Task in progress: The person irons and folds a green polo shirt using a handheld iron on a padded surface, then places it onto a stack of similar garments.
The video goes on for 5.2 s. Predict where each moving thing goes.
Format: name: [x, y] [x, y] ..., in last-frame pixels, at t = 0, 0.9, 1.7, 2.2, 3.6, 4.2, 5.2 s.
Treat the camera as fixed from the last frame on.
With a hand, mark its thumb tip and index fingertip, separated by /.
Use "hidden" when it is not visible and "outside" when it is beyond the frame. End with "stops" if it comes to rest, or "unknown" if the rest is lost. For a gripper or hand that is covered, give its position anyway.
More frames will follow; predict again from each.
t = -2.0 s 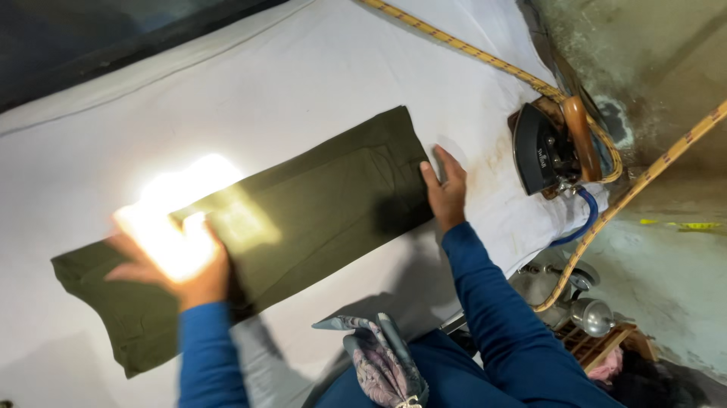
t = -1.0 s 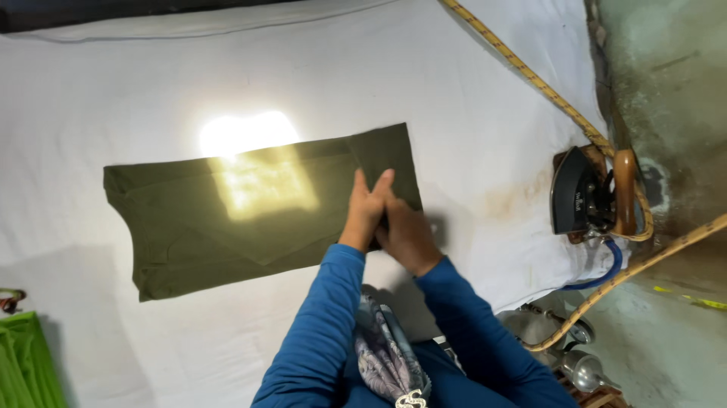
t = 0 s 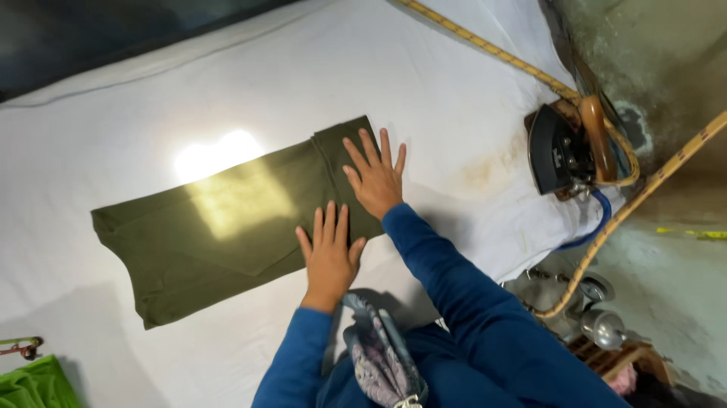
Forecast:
olive green crew-neck T-shirt: [244, 224] [272, 219] [256, 207] [336, 189] [330, 179] [333, 185] [327, 191]
black steam iron with wooden handle: [565, 147] [565, 147] [565, 147] [565, 147] [565, 147] [565, 147] [480, 145]
left hand: [363, 244]/[344, 212] [106, 214]/[100, 213] [88, 206]/[80, 195] [332, 107]/[341, 91] [333, 194]/[318, 163] [410, 202]/[380, 163] [282, 271]/[262, 260]
right hand: [347, 175]/[346, 147] [260, 251]/[255, 221] [177, 317]/[171, 310] [388, 233]/[390, 225] [378, 142]/[370, 122] [454, 204]/[451, 197] [489, 157]/[484, 109]

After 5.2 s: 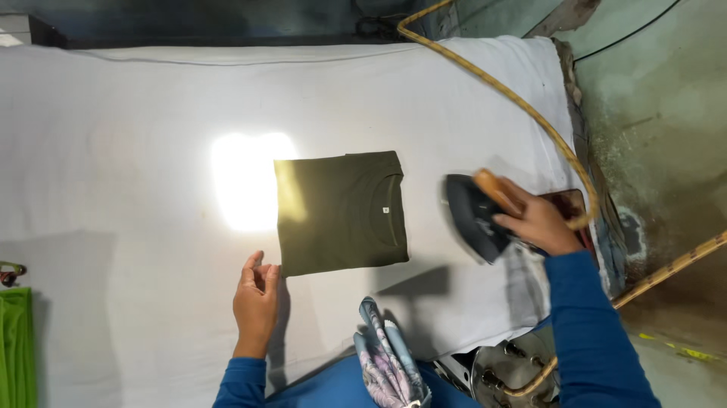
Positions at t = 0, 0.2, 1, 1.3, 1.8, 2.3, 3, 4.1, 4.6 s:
olive green crew-neck T-shirt: [341, 213] [338, 213] [338, 212] [338, 212] [337, 209] [343, 211] [341, 209] [268, 360] outside
black steam iron with wooden handle: [488, 213] [382, 200] [386, 153] [354, 217] [407, 238] [485, 230] [579, 228] hidden hidden
left hand: [277, 275]/[261, 259] [288, 276]/[282, 270] [288, 274]/[284, 273] [286, 282]/[281, 272] [288, 280]/[283, 270] [289, 261]/[274, 241] [373, 168]/[372, 150] outside outside
right hand: [497, 225]/[502, 182] [406, 208]/[399, 178] [407, 154]/[403, 146] [382, 233]/[379, 214] [429, 254]/[432, 246] [502, 248]/[507, 223] [588, 226]/[607, 233] [328, 322]/[319, 295] outside

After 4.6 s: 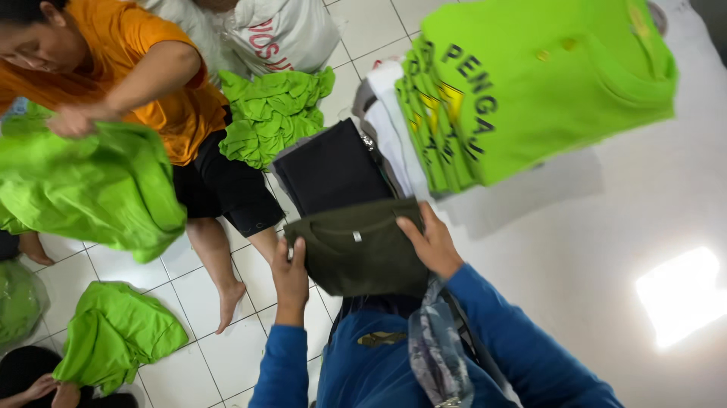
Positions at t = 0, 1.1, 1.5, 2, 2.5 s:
olive green crew-neck T-shirt: [358, 247] [349, 177] hidden hidden hidden
left hand: [302, 242]/[299, 238] [345, 218]/[321, 189] unknown
right hand: [401, 224]/[408, 209] [387, 251]/[388, 235] [377, 318]/[385, 308] outside outside

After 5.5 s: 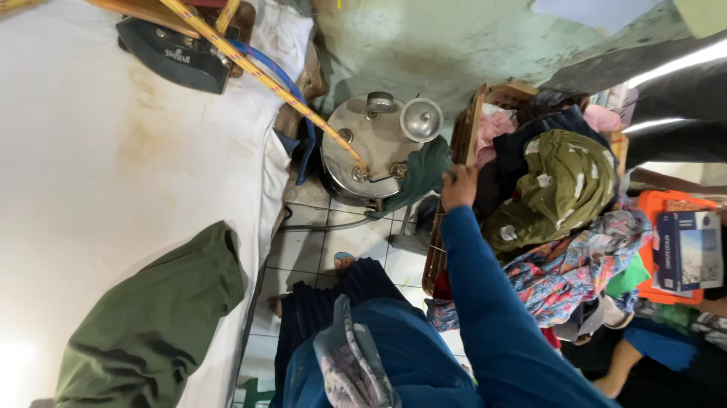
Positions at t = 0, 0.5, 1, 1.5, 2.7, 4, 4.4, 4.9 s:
olive green collared polo shirt: hidden hidden [160, 348] [131, 389] outside outside outside outside
dark forest-green garment: [423, 170] [416, 222] [403, 320] hidden hidden hidden hidden hidden

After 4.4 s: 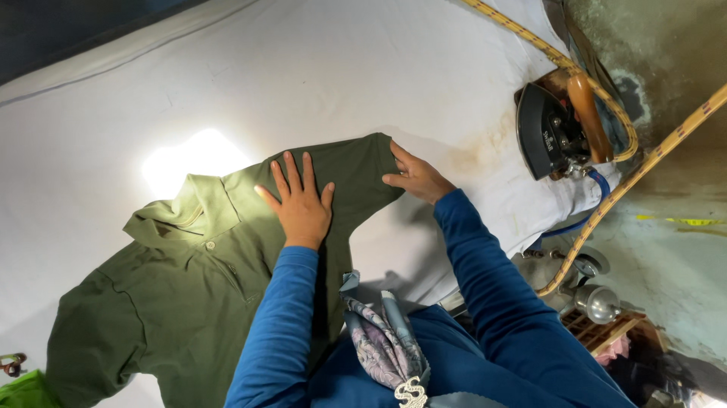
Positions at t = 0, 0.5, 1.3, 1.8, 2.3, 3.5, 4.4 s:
black steam iron with wooden handle: [557, 128] [557, 128] [557, 128] [550, 113] [551, 122] [295, 121] [466, 123]
olive green collared polo shirt: [216, 289] [219, 289] [223, 300] [233, 276] stops
left hand: [334, 189]/[310, 160] [375, 190]/[352, 156] [356, 200]/[338, 168] [391, 230]/[385, 192] [391, 232]/[382, 193] [317, 259]/[281, 238] [159, 376]/[117, 392]
right hand: [391, 185]/[396, 149] [393, 172]/[399, 148] [362, 183]/[372, 145] [541, 132]/[570, 103] [560, 130]/[567, 131] [309, 126]/[316, 120] [501, 99]/[501, 95]

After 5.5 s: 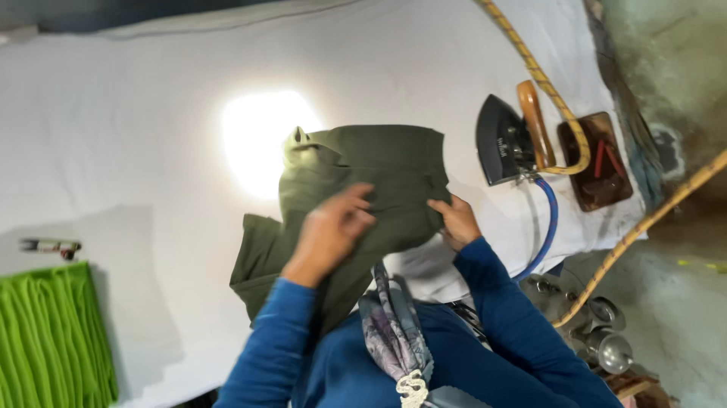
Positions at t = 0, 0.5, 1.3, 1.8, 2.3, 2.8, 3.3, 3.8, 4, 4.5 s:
olive green collared polo shirt: [341, 227] [349, 221] [255, 207] [243, 205] [242, 206] [242, 211] [235, 212] [224, 225] [231, 219] [232, 216]
left hand: [372, 224]/[370, 209] [312, 161]/[307, 168] [219, 156]/[207, 147] [334, 184]/[330, 182] [341, 169]/[325, 143] [375, 195]/[352, 148] [387, 190]/[364, 141] [301, 145]/[276, 118] [364, 179]/[356, 151] [361, 209]/[368, 183]
right hand: [427, 205]/[427, 198] [453, 217]/[462, 217] [395, 142]/[397, 140] [389, 164]/[395, 163] [388, 152]/[398, 149] [394, 147]/[403, 143] [394, 137]/[399, 119] [359, 163]/[368, 128] [359, 164]/[367, 128] [370, 160]/[370, 133]

